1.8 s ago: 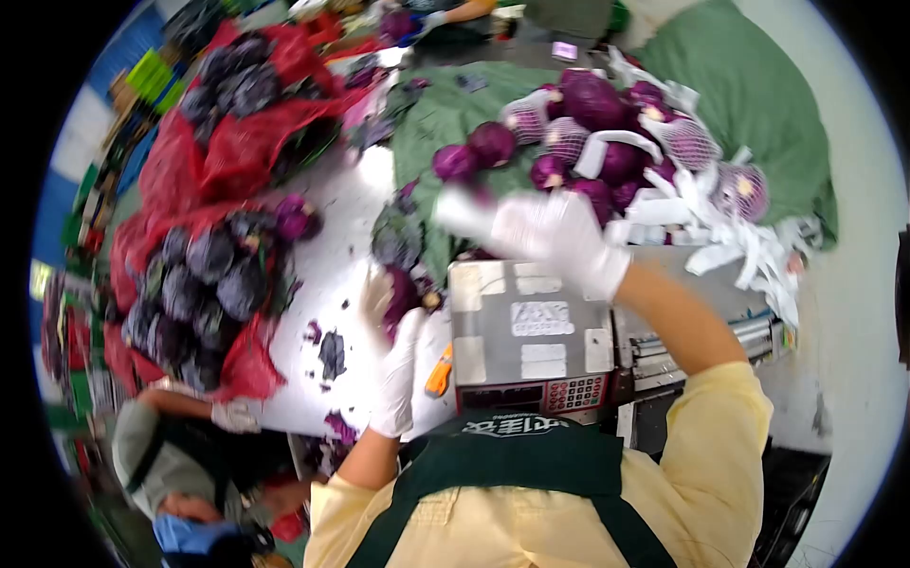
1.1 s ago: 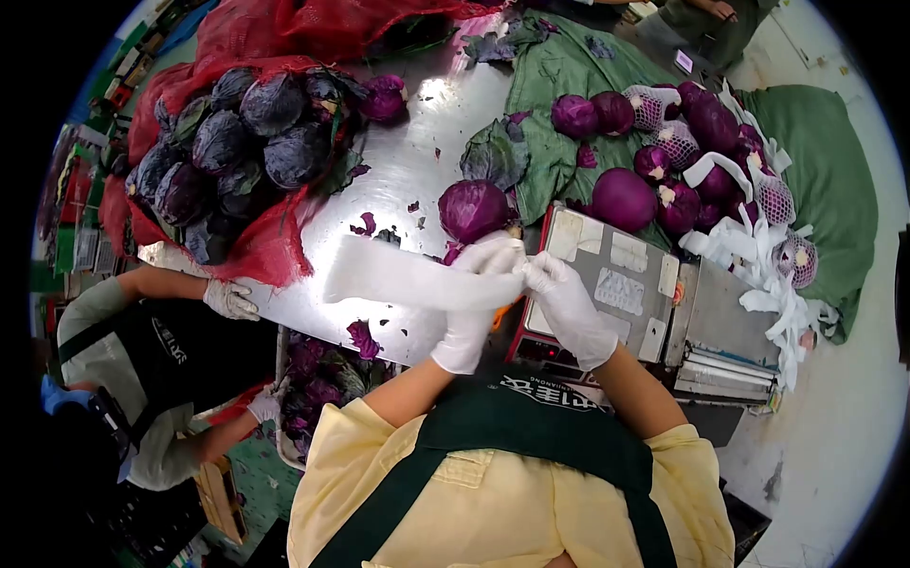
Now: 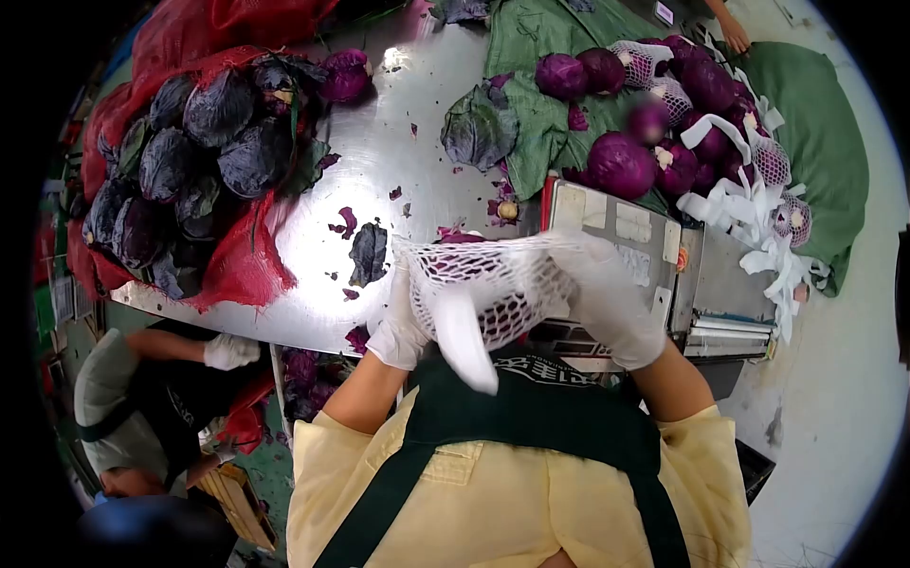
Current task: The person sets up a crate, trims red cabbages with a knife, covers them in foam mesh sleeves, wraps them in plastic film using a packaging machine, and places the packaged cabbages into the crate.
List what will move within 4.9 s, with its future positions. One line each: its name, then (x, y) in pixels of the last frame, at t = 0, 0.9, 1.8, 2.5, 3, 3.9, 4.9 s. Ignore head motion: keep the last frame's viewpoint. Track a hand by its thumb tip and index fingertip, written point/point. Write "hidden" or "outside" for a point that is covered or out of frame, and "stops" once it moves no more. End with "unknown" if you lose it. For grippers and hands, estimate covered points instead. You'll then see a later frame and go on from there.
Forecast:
red cabbage: (466, 267) (686, 362) (712, 171) stops
white foam mesh sleeve: (481, 291) (676, 364) (714, 168) stops
red cabbage: (620, 165) (620, 165) (620, 165) (620, 165) (620, 165) (520, 110) (379, 234)
trimming knife: hidden hidden hidden hidden (816, 359) (570, 114) (421, 138)
left hand: (390, 243)/(472, 242) (667, 344)/(674, 266) (729, 159)/(701, 152) (726, 151)/(702, 135) (653, 189)/(667, 142) (523, 75)/(501, 69) (330, 243)/(366, 207)
right hand: (549, 255)/(528, 257) (732, 321)/(704, 302) (759, 343)/(755, 342) (774, 350)/(776, 346) (807, 368)/(800, 368) (560, 111)/(558, 109) (418, 213)/(408, 191)

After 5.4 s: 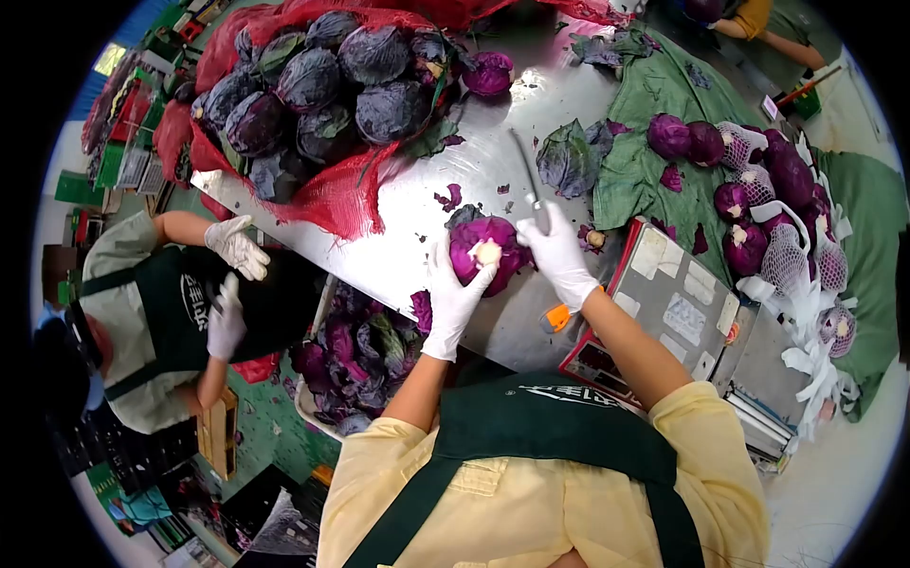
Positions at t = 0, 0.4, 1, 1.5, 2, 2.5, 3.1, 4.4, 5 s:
trimming knife: (532, 187) (532, 213) (491, 243) (526, 175) (486, 249) (489, 243) (524, 208) (497, 250) (528, 215)
left hand: (493, 269)/(443, 234) (501, 268)/(451, 227) (498, 267)/(455, 226) (495, 277)/(449, 233) (502, 281)/(459, 223) (510, 276)/(463, 226) (502, 280)/(449, 236) (511, 284)/(465, 220) (520, 285)/(468, 233)
right hand: (522, 222)/(525, 201) (547, 244)/(550, 233) (513, 250)/(504, 215) (532, 179)/(536, 180) (509, 265)/(513, 229) (505, 261)/(514, 220) (510, 235)/(525, 197) (515, 268)/(523, 232) (532, 227)/(535, 224)

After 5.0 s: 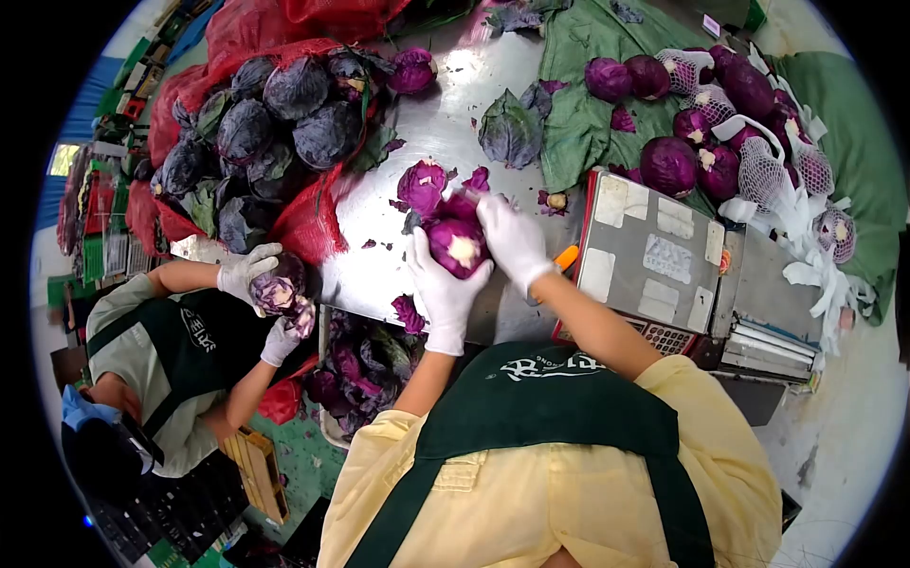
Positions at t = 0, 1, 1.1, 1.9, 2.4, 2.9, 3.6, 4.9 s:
red cabbage: (456, 243) (451, 256) (451, 255) (461, 257) (459, 259) (450, 256) (461, 254) (436, 269)
trimming knife: (476, 197) (455, 259) (456, 258) (445, 204) (477, 237) (453, 249) (475, 211) (511, 192)
left hand: (486, 267)/(419, 232) (476, 279)/(423, 238) (478, 278)/(424, 238) (480, 283)/(425, 247) (477, 289)/(419, 239) (478, 277)/(418, 242) (485, 279)/(423, 246) (451, 299)/(392, 253)
right hand: (482, 208)/(487, 204) (479, 271)/(474, 231) (478, 271)/(470, 232) (475, 208)/(480, 203) (492, 258)/(489, 233) (473, 265)/(474, 227) (491, 231)/(489, 208) (501, 206)/(525, 179)

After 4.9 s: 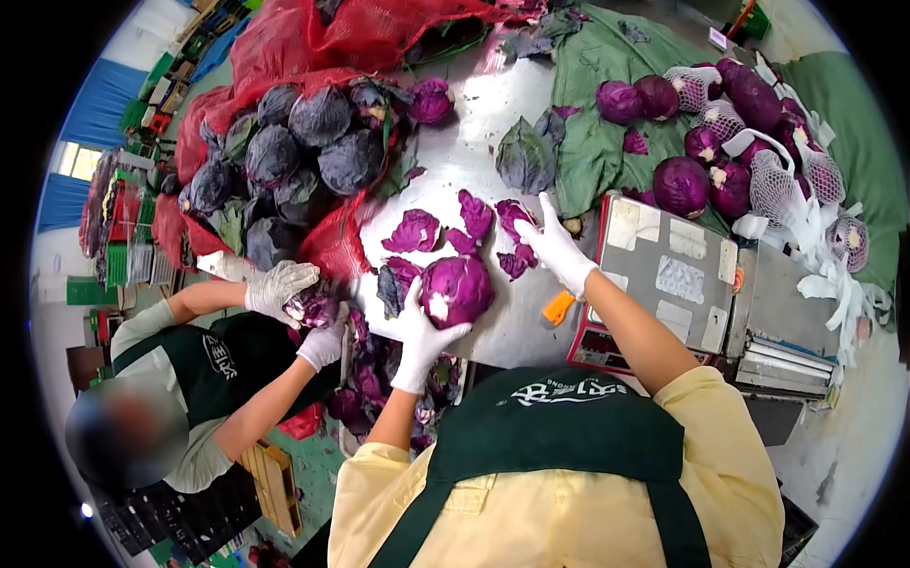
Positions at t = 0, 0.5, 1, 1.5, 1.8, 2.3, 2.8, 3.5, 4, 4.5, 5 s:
red cabbage: (456, 291) (466, 279) (468, 273) (472, 275) (471, 279) (470, 298) (475, 301) (453, 305) (469, 308) (422, 312) (431, 296)
trimming knife: (529, 217) (475, 258) (462, 262) (503, 225) (471, 220) (470, 245) (497, 236) (473, 242) (478, 266) (491, 217) (477, 260)
left hand: (470, 321)/(414, 274) (488, 305)/(435, 254) (497, 291)/(439, 255) (500, 295)/(437, 265) (489, 307)/(431, 268) (479, 332)/(441, 275) (467, 341)/(453, 282) (475, 325)/(420, 295) (487, 331)/(437, 292) (400, 319)/(379, 298) (422, 304)/(378, 290)
right hand: (519, 231)/(543, 204) (487, 275)/(490, 244) (481, 278)/(488, 241) (496, 244)/(503, 215) (506, 230)/(511, 233) (472, 274)/(482, 263) (506, 268)/(505, 249) (482, 271)/(494, 256) (501, 284)/(501, 280) (504, 241)/(503, 216) (476, 278)/(480, 255)

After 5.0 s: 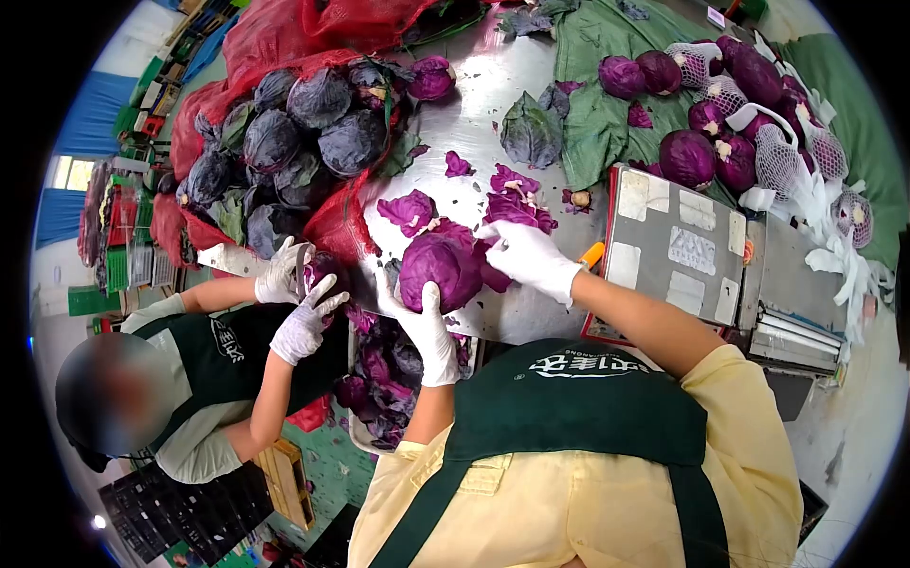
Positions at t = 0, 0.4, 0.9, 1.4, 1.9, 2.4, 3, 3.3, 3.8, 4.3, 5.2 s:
red cabbage: (439, 273) (432, 268) (443, 273) (431, 269) (429, 263) (463, 267) (446, 290) (431, 293) (517, 239) (691, 282) (693, 300)
trimming knife: (485, 234) (472, 236) (475, 236) (478, 237) (482, 237) (477, 235) (524, 168) (530, 168) (784, 270) (858, 408) hidden
left hand: (431, 281)/(384, 270) (452, 280)/(376, 272) (389, 283)/(426, 254) (387, 288)/(399, 262) (377, 276)/(407, 242) (420, 270)/(451, 251) (402, 286)/(439, 266) (416, 288)/(450, 266) (535, 281)/(534, 236) (664, 315)/(689, 258) (712, 243)/(709, 241)
right hand: (486, 252)/(488, 230) (470, 276)/(473, 246) (469, 250)/(469, 207) (497, 212)/(503, 210) (461, 256)/(462, 221) (482, 277)/(479, 217) (525, 170)/(517, 158) (530, 197)/(525, 178) (774, 311)/(775, 275) (851, 405)/(853, 402) (820, 322)/(818, 320)

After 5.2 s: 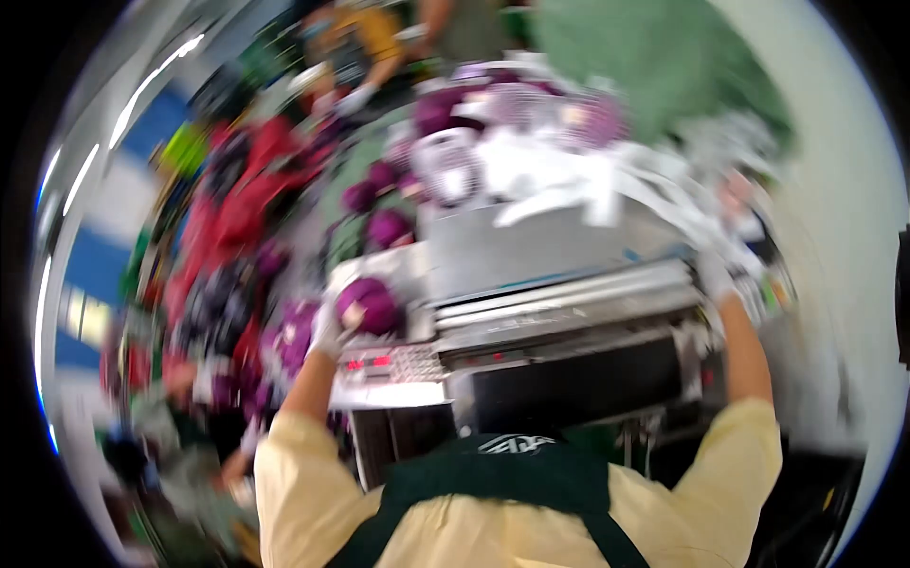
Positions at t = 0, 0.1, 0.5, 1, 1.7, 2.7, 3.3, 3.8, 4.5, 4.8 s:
red cabbage: (368, 308) (372, 293) (389, 276) (389, 276) (389, 276) (389, 276) (389, 276) (389, 276) (375, 301) (325, 325)
white foam mesh sleeve: hidden hidden hidden hidden (479, 273) (403, 329) (345, 381) (344, 347) (366, 284) (316, 317)
bunch of loose purple cabbage leaves: (296, 335) (296, 335) (296, 335) (295, 325) hidden (261, 410) hidden hidden hidden hidden
left hand: (368, 263)/(389, 264) (361, 263)/(383, 262) (339, 288)/(327, 286) (344, 298)/(331, 285) (281, 344)/(269, 337) (398, 342)/(390, 320) (354, 310)/(347, 294) (343, 313)/(353, 308) (367, 279)/(384, 283) (331, 291)/(359, 308)
right hand: (705, 286)/(708, 287) (716, 283)/(711, 286) (759, 291)/(754, 288) (567, 267)/(580, 246) (473, 284)/(472, 273) (410, 337)/(423, 330) (360, 314)/(365, 310) (360, 349)/(369, 343) (384, 264)/(385, 266) (307, 280)/(304, 298)

